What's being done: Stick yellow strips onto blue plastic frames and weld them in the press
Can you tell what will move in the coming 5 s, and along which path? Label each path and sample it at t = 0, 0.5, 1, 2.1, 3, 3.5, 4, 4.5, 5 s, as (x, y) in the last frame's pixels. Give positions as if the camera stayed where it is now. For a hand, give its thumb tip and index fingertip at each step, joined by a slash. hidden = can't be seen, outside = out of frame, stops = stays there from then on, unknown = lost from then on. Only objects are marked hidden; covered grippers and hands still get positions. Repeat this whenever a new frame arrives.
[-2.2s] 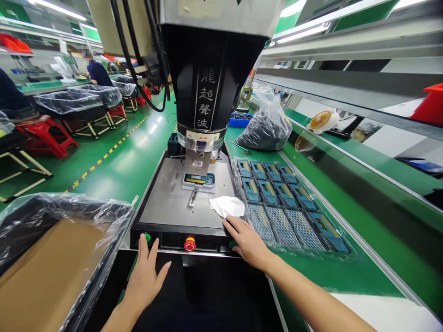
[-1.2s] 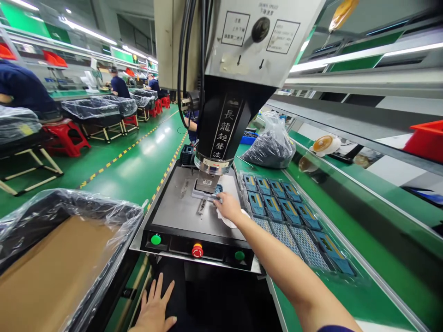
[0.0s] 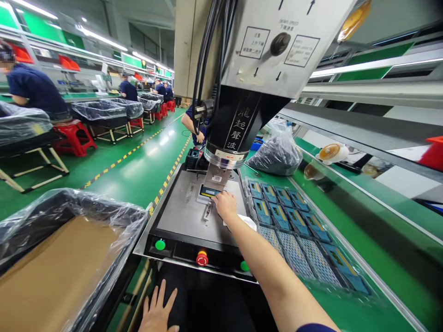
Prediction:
blue plastic frame with yellow strip: (210, 193) (211, 193) (211, 195) (212, 308) (209, 300) (206, 294) (202, 296) (260, 276) (330, 255)
left hand: (169, 330)/(174, 289) (164, 312)/(176, 289) (169, 313)/(175, 289) (193, 291)/(191, 291) (186, 283)/(182, 275) (184, 289)/(180, 278) (184, 285)/(179, 276) (186, 282)/(181, 275) (181, 284)/(177, 275)
right hand: (213, 197)/(217, 200) (212, 197)/(214, 199) (212, 200)/(213, 202) (205, 294)/(203, 292) (207, 288)/(198, 285) (209, 291)/(200, 285) outside/(197, 282) (244, 301)/(239, 259) (320, 263)/(340, 261)

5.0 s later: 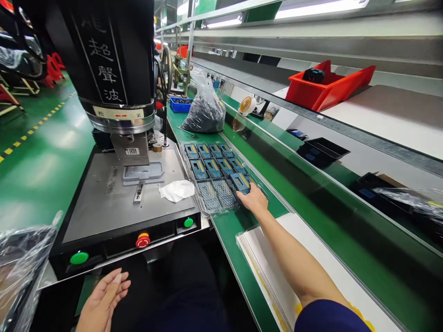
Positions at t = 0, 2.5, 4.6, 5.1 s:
blue plastic frame: hidden outside (166, 289) (156, 289)
yellow strip: hidden hidden (240, 242) (169, 260)
left hand: (120, 277)/(120, 269) outside (158, 275)/(158, 269) (143, 277)/(145, 272)
right hand: (238, 191)/(250, 184) (163, 256)/(162, 257) (244, 248)/(236, 221) (174, 248)/(177, 242)

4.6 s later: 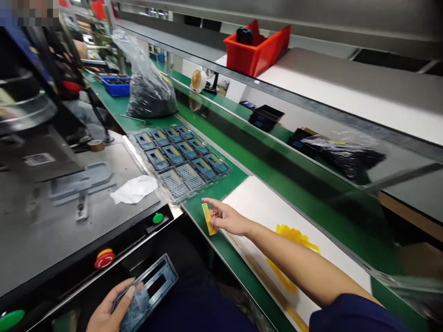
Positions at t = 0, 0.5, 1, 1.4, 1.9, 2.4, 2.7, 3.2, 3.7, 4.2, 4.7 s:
blue plastic frame: (146, 292) (121, 306) (122, 295) (123, 297) (124, 296) (130, 300) (110, 300) (69, 306) (76, 199) (62, 182) (61, 182)
yellow strip: (208, 219) (133, 269) (125, 279) (128, 281) (129, 278) (132, 284) (107, 291) (79, 305) (79, 204) (68, 186) (65, 187)
left hand: (131, 284)/(134, 277) (110, 297)/(116, 288) (106, 293)/(117, 283) (122, 292)/(117, 288) (119, 292)/(113, 292) (134, 288)/(140, 270) (118, 277)/(117, 267) (85, 292)/(80, 283) (68, 322)/(74, 311) outside/(68, 331) (73, 328)/(79, 322)
right hand: (212, 223)/(202, 201) (140, 252)/(145, 244) (138, 260)/(145, 257) (141, 262)/(143, 260) (146, 260)/(144, 258) (142, 269)/(134, 266) (134, 279)/(130, 250) (129, 290)/(107, 263) (116, 198)/(96, 179) (97, 177)/(85, 169) (85, 177)/(75, 171)

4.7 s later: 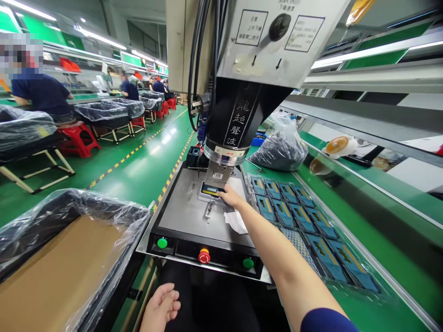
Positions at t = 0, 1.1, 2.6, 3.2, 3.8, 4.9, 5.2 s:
blue plastic frame: (213, 191) (222, 193) (222, 193) (222, 193) (212, 191) (201, 218) (199, 286)
yellow strip: (210, 194) (214, 193) hidden hidden (212, 194) (198, 223) (199, 244)
left hand: (177, 287)/(173, 286) (171, 271)/(168, 257) (176, 324)/(179, 281) (177, 322)/(180, 282) (175, 323)/(179, 281) (178, 303)/(175, 283) (175, 301)/(168, 270)
right hand: (219, 193)/(216, 186) (221, 237)/(222, 218) (214, 272)/(221, 285) (223, 218)/(227, 226) (216, 196)/(220, 193) (206, 227)/(207, 228) (208, 299)/(208, 304)

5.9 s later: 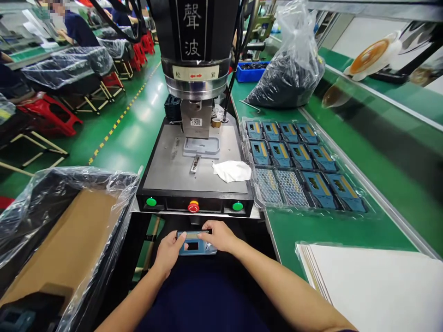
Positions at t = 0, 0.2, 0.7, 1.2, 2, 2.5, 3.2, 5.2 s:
blue plastic frame: (196, 243) (195, 242) (191, 241) (192, 243) (192, 239) (296, 181) (291, 186) (291, 186)
yellow strip: (193, 236) (193, 236) (186, 234) (191, 236) (188, 231) (302, 174) (296, 182) (296, 182)
left hand: (185, 232)/(187, 236) (186, 232)/(187, 237) (191, 234)/(175, 221) (181, 227)/(178, 222) (175, 225)/(180, 228) (177, 236)/(178, 234) (159, 229)/(159, 227) (82, 248)/(37, 262)
right hand: (200, 235)/(202, 231) (200, 234)/(202, 230) (199, 231)/(195, 234) (199, 231)/(193, 230) (204, 260)/(197, 230) (293, 190)/(311, 182) (284, 188)/(292, 182) (223, 224)/(222, 224)

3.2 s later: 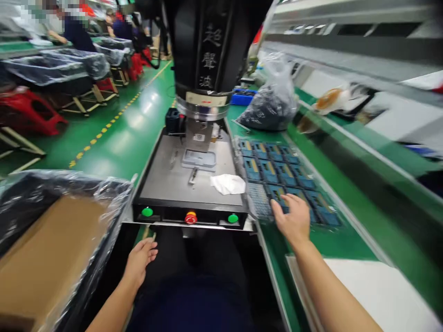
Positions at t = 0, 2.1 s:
left hand: (153, 240)/(153, 239) (66, 262)/(6, 281)
right hand: (274, 201)/(281, 196) (221, 235)/(218, 235)

